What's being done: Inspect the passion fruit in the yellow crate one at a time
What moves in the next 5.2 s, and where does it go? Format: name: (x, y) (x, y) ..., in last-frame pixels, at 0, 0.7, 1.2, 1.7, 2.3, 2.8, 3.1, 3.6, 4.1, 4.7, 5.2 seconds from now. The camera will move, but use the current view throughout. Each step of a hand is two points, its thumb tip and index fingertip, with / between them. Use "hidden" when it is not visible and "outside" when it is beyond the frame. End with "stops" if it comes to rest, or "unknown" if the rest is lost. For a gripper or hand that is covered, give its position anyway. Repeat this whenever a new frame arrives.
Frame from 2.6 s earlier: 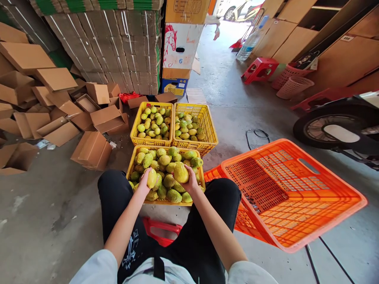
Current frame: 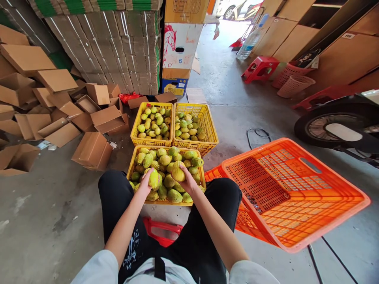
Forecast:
right hand: (177, 164)/(179, 164) (185, 161)/(182, 164) (184, 161)/(182, 163) (183, 163)/(181, 165) (179, 164)/(180, 165) (180, 163)/(179, 165) (180, 160)/(179, 164) unknown

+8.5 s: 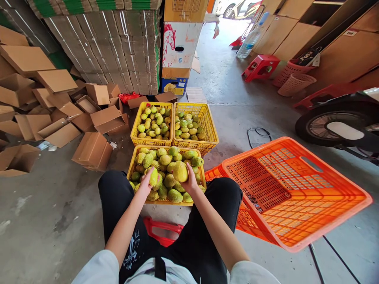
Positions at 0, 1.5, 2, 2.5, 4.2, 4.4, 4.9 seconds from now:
left hand: (154, 167)/(152, 168) (146, 168)/(150, 166) unknown

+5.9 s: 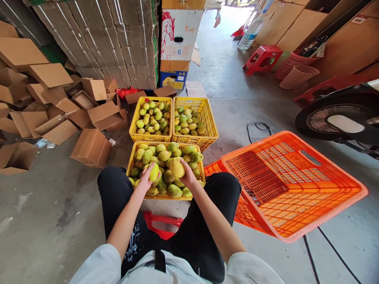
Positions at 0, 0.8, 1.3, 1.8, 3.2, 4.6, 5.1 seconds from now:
left hand: (155, 161)/(152, 163) (145, 163)/(152, 161) (152, 161)/(154, 163) (146, 164)/(154, 163) (147, 161)/(151, 163) (155, 161)/(152, 163) (147, 164)/(154, 162)

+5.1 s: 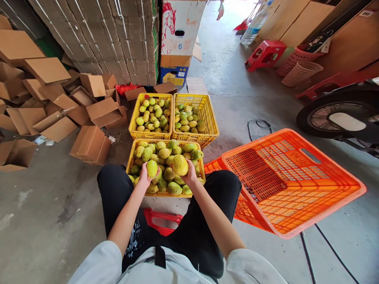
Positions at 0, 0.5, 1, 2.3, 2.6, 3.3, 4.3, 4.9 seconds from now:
yellow-green oval passion fruit: (152, 169) (153, 170) (152, 170) (162, 182) (188, 125) hidden hidden hidden
left hand: (148, 161)/(154, 159) (154, 161)/(153, 162) (150, 161)/(153, 161) (163, 172)/(166, 174) (180, 117)/(186, 123) (151, 158)/(147, 150) (154, 159)/(154, 149) (153, 169)/(153, 164)
right hand: (182, 156)/(179, 157) (178, 156)/(177, 157) (181, 161)/(178, 161) (193, 156)/(197, 154) unknown

